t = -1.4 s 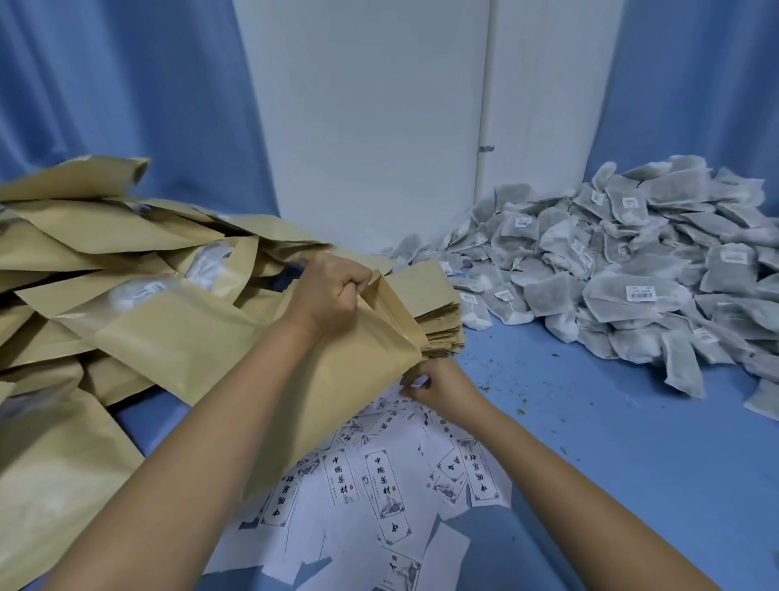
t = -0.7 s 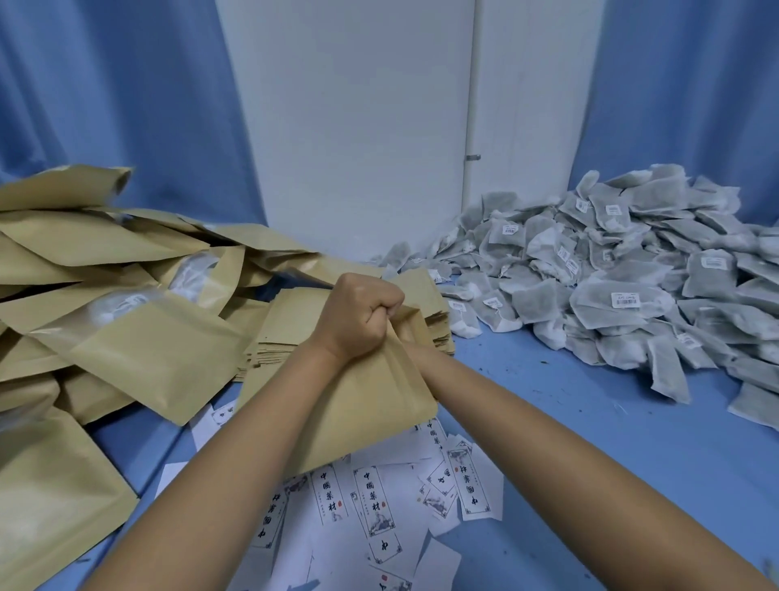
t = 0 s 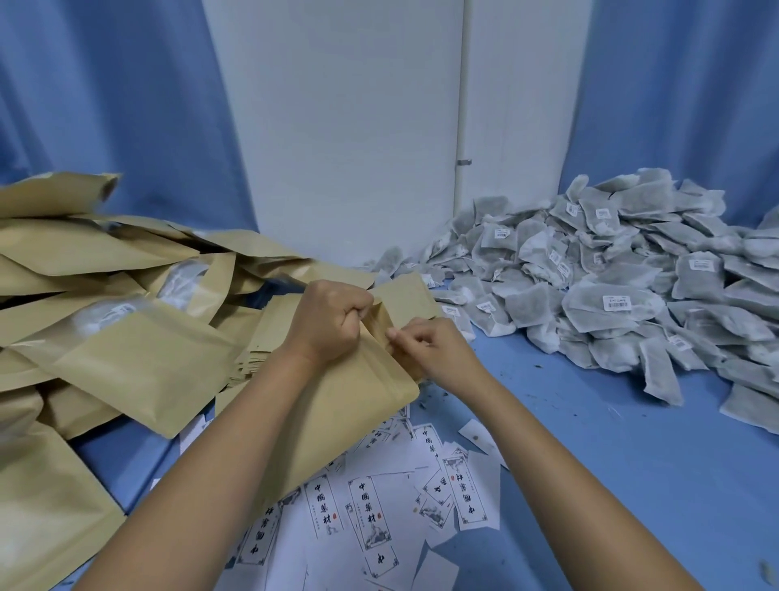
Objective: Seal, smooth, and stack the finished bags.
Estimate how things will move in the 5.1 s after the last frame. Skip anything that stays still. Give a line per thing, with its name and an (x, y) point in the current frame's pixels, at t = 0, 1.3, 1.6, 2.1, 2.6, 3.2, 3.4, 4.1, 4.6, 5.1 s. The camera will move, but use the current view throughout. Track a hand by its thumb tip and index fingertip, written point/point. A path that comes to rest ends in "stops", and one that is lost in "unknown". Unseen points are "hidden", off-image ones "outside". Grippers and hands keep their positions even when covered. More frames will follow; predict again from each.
kraft paper pouch: (341, 400) (371, 327) (364, 320) (366, 319) (371, 324) (372, 320) (376, 316) (378, 330) (379, 323) (373, 334)
left hand: (349, 310)/(345, 322) (355, 385)/(350, 376) (353, 381)/(348, 373) (356, 382)/(350, 373) (359, 383)/(355, 375) (363, 382)/(358, 375) (367, 382)/(362, 376) (346, 367)/(361, 373) (351, 369)/(369, 371) (345, 366)/(362, 371)
right hand: (384, 330)/(394, 358) (437, 353)/(430, 352) (445, 363)/(447, 371) (434, 366)/(446, 377) (421, 371)/(426, 373) (402, 381)/(403, 383) (395, 382)/(396, 382) (387, 380)/(386, 381) (363, 399)/(361, 398) (374, 383)/(369, 387)

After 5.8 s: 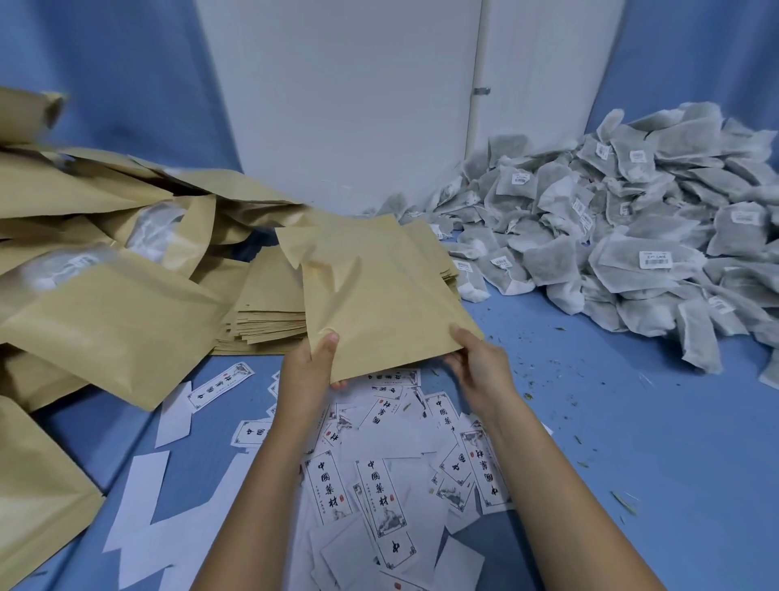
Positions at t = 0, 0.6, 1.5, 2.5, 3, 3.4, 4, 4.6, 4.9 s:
kraft paper pouch: (377, 296) (285, 253) outside outside hidden hidden hidden hidden hidden
kraft paper pouch: (273, 283) (273, 283) (273, 283) (341, 283) (356, 369) (357, 369) (352, 336) (352, 327) (365, 293)
left hand: (337, 331)/(340, 333) (228, 301)/(222, 279) outside (357, 335)/(365, 313) (450, 325)/(431, 305) (455, 322)/(445, 298) (444, 318)/(436, 301) (402, 333)/(408, 311) (425, 323)/(434, 288)
right hand: (450, 329)/(446, 333) (380, 294)/(370, 275) outside (407, 318)/(417, 315) (449, 342)/(427, 331) (456, 338)/(432, 319) (457, 345)/(460, 363) (451, 345)/(447, 344) (424, 344)/(408, 340)

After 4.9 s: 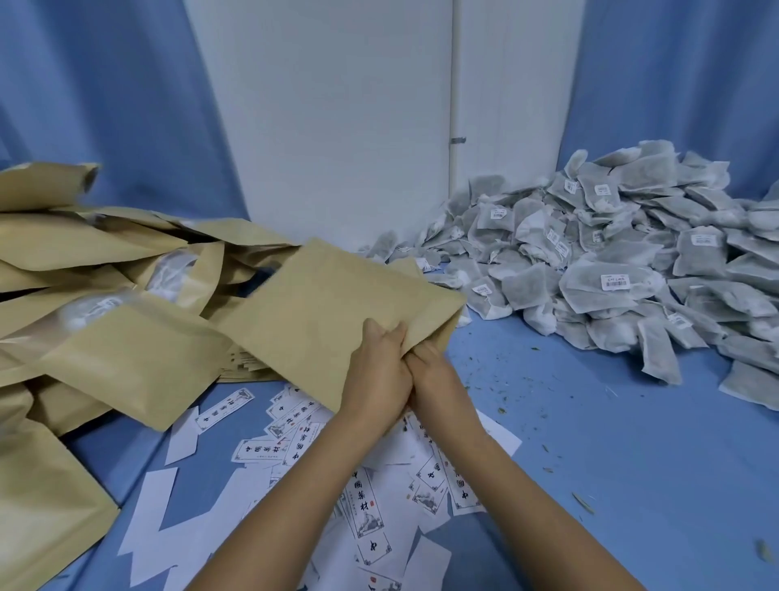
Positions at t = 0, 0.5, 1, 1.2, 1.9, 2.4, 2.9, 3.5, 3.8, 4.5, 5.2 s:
kraft paper pouch: (338, 319) (382, 337) (365, 343) (406, 320) (436, 318) (426, 326) (419, 312) (421, 323) (413, 328) (355, 336) (241, 383)
handful of white herb sachets: (609, 285) (609, 285) (609, 285) (609, 285) (598, 269) (513, 307) hidden hidden hidden hidden hidden
handful of white herb sachets: hidden hidden hidden hidden hidden (594, 307) (594, 307) (565, 313) (555, 321) (502, 321) hidden
left hand: (397, 344)/(406, 314) (440, 370)/(482, 333) (447, 261)/(432, 290) (499, 262)/(476, 292) (531, 285)/(501, 305) (508, 256)/(483, 291) (498, 267)/(472, 294) (509, 283)/(483, 305) (499, 284)/(472, 307) (462, 276)/(440, 309) (295, 261)/(278, 302)

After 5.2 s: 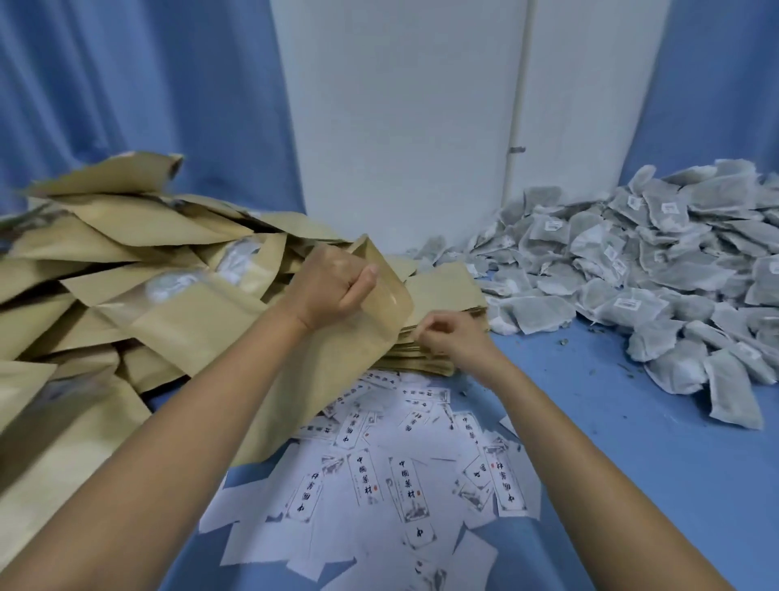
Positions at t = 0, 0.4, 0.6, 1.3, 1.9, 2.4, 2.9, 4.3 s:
kraft paper pouch: (323, 359) (330, 363) (333, 363) (358, 378) (355, 356) (331, 343) (403, 320) (405, 325)
printed paper label: hidden (399, 409) (448, 345) hidden hidden hidden hidden hidden
left hand: (374, 254)/(351, 291) (388, 262)/(366, 297) (386, 261)/(365, 296) (421, 279)/(406, 315) (391, 259)/(376, 300) (454, 366)/(446, 362) (383, 355)/(380, 352) (388, 370)/(385, 362)
right hand: (408, 331)/(407, 338) (408, 390)/(400, 397) (434, 334)/(446, 337) (399, 307)/(403, 318) (438, 295)/(432, 303) (409, 292)/(414, 300) (444, 348)/(437, 341) (430, 363)/(433, 366)

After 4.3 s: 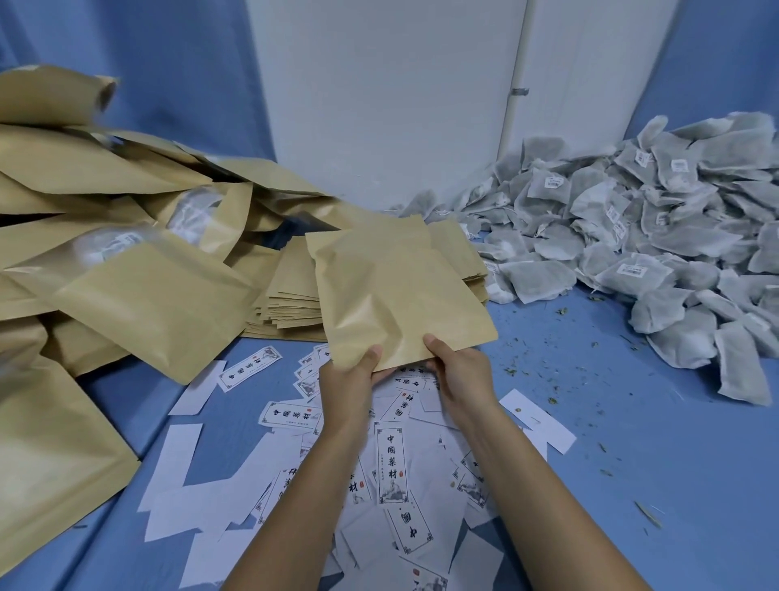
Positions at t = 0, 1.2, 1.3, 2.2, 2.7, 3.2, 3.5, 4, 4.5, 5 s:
kraft paper pouch: (396, 295) (413, 292) (413, 293) (415, 298) (409, 299) (228, 212) outside outside outside hidden
kraft paper pouch: (296, 271) (296, 271) (296, 271) (296, 271) (296, 271) (296, 271) (296, 271) (296, 271) (296, 271) (375, 275)
left hand: (376, 347)/(372, 338) (381, 342)/(399, 343) (379, 341)/(398, 341) (380, 346)/(392, 351) (362, 345)/(365, 338) (165, 289)/(152, 231) outside outside (165, 230)/(187, 254) (386, 322)/(398, 287)
right hand: (423, 338)/(427, 342) (388, 356)/(390, 364) (387, 357)/(391, 369) (452, 324)/(459, 333) (478, 316)/(473, 320) (352, 271)/(339, 255) (127, 261)/(114, 248) outside (174, 265)/(145, 251) (443, 329)/(421, 318)

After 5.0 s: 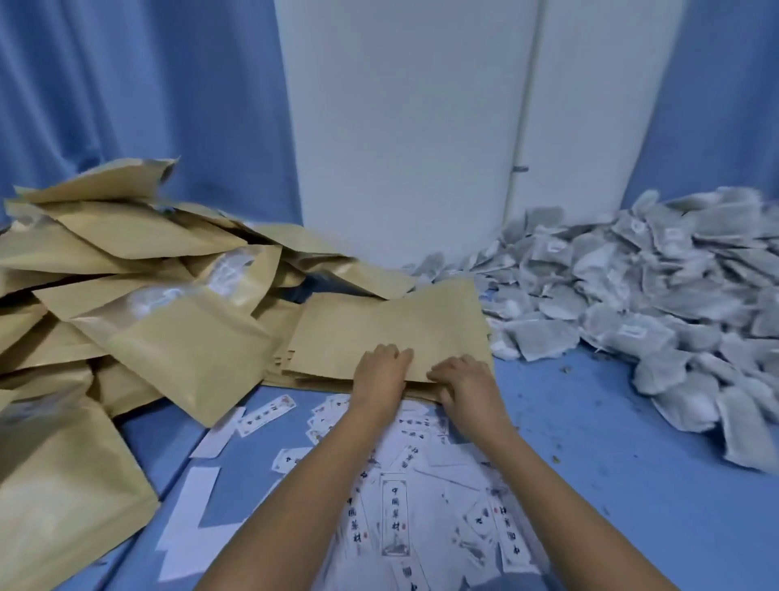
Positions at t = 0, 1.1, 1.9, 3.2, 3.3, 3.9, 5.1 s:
kraft paper pouch: (387, 331) (371, 410) (384, 372) (462, 385) (487, 387) (535, 378) (455, 359)
handful of white herb sachets: (696, 398) (696, 398) (696, 398) (696, 398) (696, 398) (687, 387) (584, 342)
left hand: (396, 375)/(407, 342) (456, 374)/(461, 354) (439, 376)/(450, 344) (580, 314)/(538, 332) (592, 302)/(549, 324) (676, 374)/(621, 378) (583, 286)/(582, 318)
right hand: (449, 384)/(428, 372) (465, 382)/(446, 370) (507, 389)/(497, 389) (518, 334)/(515, 322) (600, 322)/(592, 329) (708, 406)/(704, 393) (588, 369)/(568, 354)

